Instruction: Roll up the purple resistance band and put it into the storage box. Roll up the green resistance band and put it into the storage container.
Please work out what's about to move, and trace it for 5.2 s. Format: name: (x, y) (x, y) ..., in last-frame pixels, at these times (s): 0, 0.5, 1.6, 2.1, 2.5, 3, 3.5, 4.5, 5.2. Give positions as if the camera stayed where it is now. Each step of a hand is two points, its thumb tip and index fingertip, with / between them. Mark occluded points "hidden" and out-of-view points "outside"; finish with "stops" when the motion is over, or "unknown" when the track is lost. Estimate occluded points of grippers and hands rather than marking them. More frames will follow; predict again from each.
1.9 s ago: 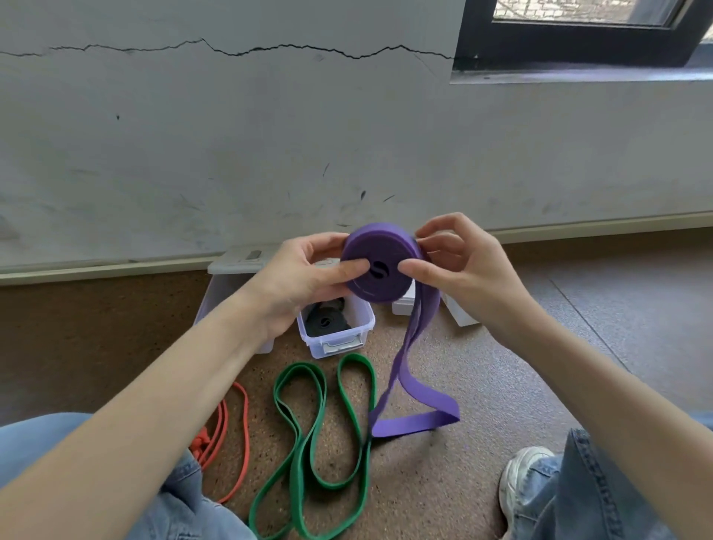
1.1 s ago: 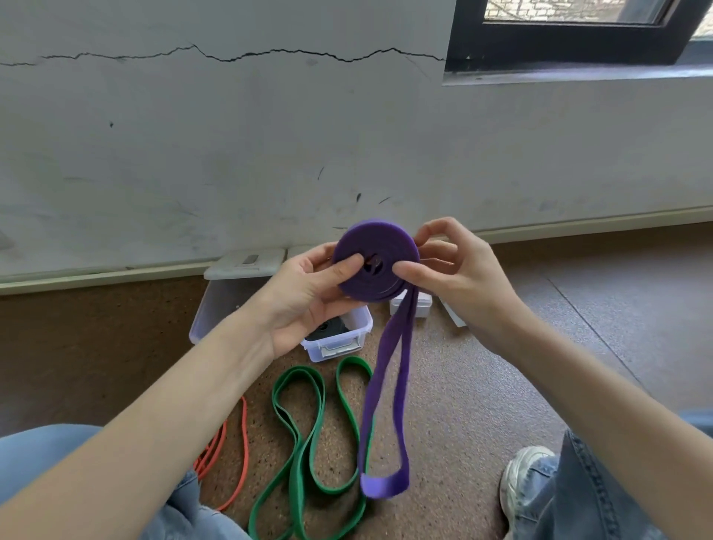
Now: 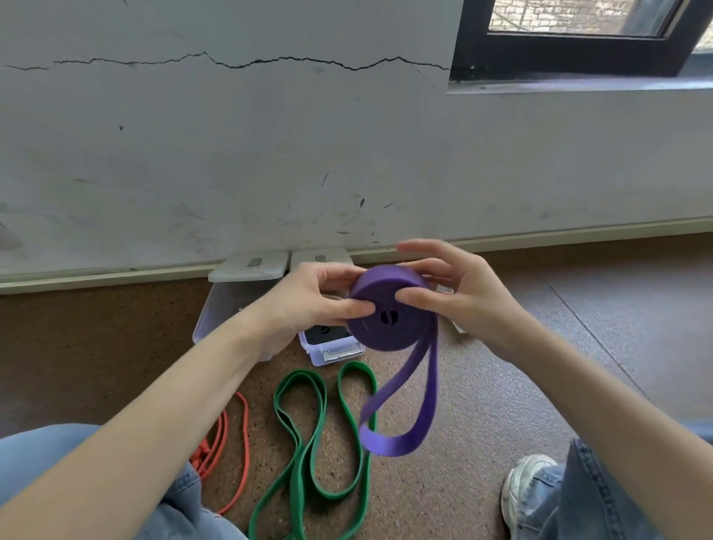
purple resistance band: (390, 310) (407, 321) (379, 293) (386, 321) (391, 307) (392, 326) (346, 330) (229, 322) (239, 318)
left hand: (376, 310)/(384, 278) (385, 329)/(392, 294) (369, 294)/(371, 275) (376, 308)/(379, 284) (378, 299)/(380, 289) (376, 303)/(378, 308) (335, 318)/(334, 320) (212, 346)/(201, 335) (264, 407)/(263, 399)
right hand: (396, 297)/(393, 252) (400, 303)/(386, 274) (402, 288)/(410, 267) (410, 276)/(413, 273) (404, 297)/(399, 261) (405, 298)/(396, 277) (349, 288)/(352, 278) (231, 343)/(247, 309) (314, 402)/(317, 402)

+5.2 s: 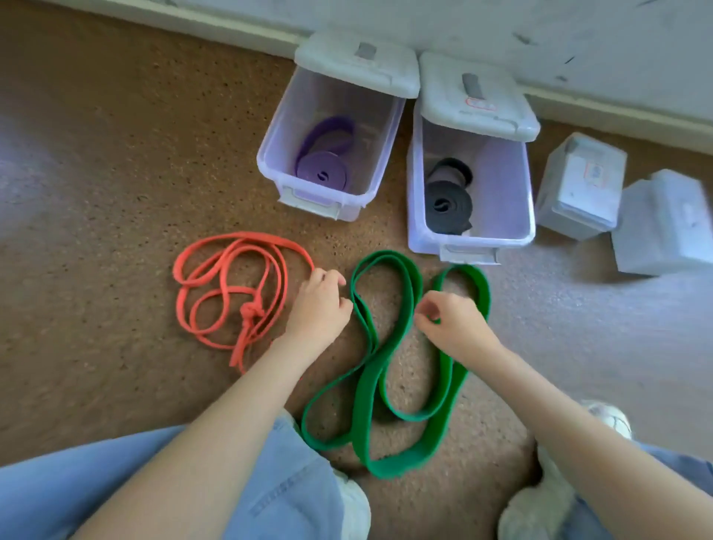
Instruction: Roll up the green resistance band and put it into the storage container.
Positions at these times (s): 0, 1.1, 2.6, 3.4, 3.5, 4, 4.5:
green resistance band: (388, 362) outside outside outside outside outside outside
right hand: (416, 315)/(418, 314) outside unknown

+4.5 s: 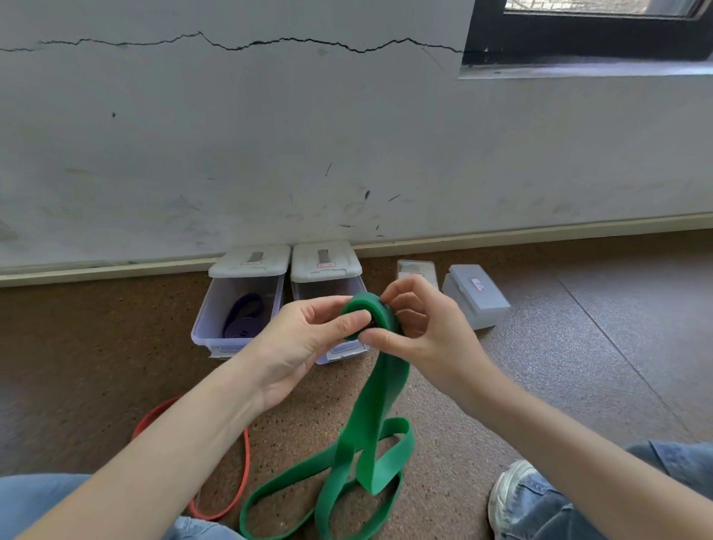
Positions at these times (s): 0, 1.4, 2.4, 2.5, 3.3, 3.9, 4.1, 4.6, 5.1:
green resistance band: (373, 323) (359, 274) (370, 285) (369, 290) (385, 321) (373, 294) (382, 305) (377, 260) (371, 301)
left hand: (366, 320)/(378, 303) (343, 286)/(360, 260) (365, 304)/(372, 279) (375, 317)/(372, 287) (381, 337)/(384, 288) (365, 313)/(359, 279) (373, 332)/(374, 295) (367, 291)/(364, 255) (369, 308)/(382, 273)
right hand: (356, 336)/(377, 302) (368, 326)/(392, 295) (366, 324)/(387, 306) (376, 322)/(393, 304) (387, 323)/(370, 288) (393, 308)/(399, 282) (391, 299)/(379, 267) (399, 289)/(415, 255) (396, 313)/(406, 272)

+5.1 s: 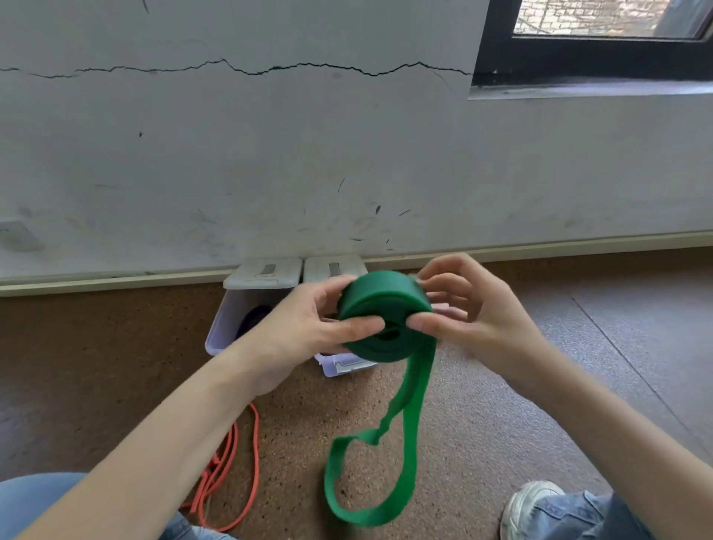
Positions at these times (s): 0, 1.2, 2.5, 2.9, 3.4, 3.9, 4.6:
green resistance band: (384, 316) (390, 345) (391, 324) (388, 324) (382, 335) (403, 372) (403, 382)
left hand: (383, 323)/(395, 289) (385, 354)/(386, 310) (374, 337)/(379, 305) (365, 330)/(373, 298) (372, 330)/(380, 307) (395, 357)/(403, 328) (397, 365)/(394, 344)
right hand: (408, 328)/(418, 288) (407, 344)/(413, 326) (417, 321)/(420, 295) (417, 332)/(424, 303) (422, 328)/(422, 296) (411, 347)/(409, 320) (422, 345)/(411, 317)

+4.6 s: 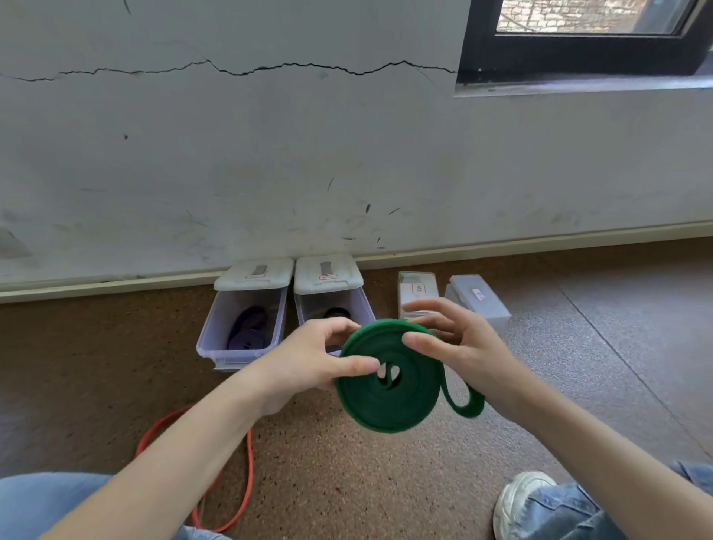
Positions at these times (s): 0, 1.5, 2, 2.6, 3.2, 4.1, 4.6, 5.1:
green resistance band: (389, 375) (459, 317) (455, 316) (451, 307) (462, 336) (418, 327) (414, 340) (415, 337)
small clear box with hinged lid: (418, 291) (428, 289) (420, 298) (415, 305) (417, 330) (416, 332) stops
left hand: (382, 359)/(380, 338) (410, 301)/(403, 301) (409, 321)/(403, 318) (414, 317)/(404, 318) (418, 341)/(398, 345) (400, 360)/(400, 350) (393, 376)/(400, 347) (403, 376)/(404, 347)
right hand: (406, 338)/(396, 311) (447, 343)/(465, 315) (443, 343)/(459, 313) (440, 334)/(456, 302) (458, 373)/(461, 324) (412, 345)/(422, 325) (418, 364)/(417, 326) (417, 345)/(425, 331)

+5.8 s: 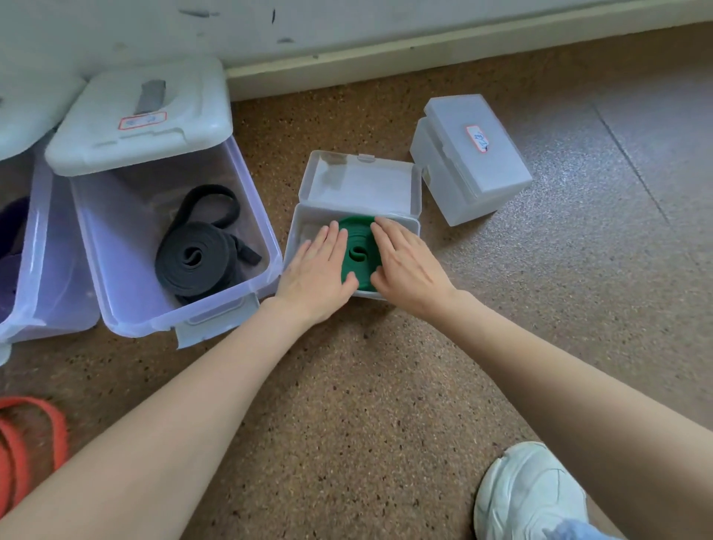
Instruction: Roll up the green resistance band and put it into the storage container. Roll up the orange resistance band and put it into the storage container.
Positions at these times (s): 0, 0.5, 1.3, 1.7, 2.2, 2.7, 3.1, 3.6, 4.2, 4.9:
green resistance band: (359, 254) (343, 238) stops
orange resistance band: (22, 451) (22, 451) (22, 451) (22, 451) (152, 429) (231, 528) hidden (105, 311) (147, 311) (167, 301)
left hand: (351, 268)/(339, 222) (343, 308)/(337, 271) (276, 364)/(281, 328) (37, 529)/outside (138, 501)/(135, 502) unknown
right hand: (375, 266)/(375, 223) (426, 268)/(399, 249) (327, 328)/(331, 304) (133, 492)/(128, 449) (144, 514)/(98, 434) unknown

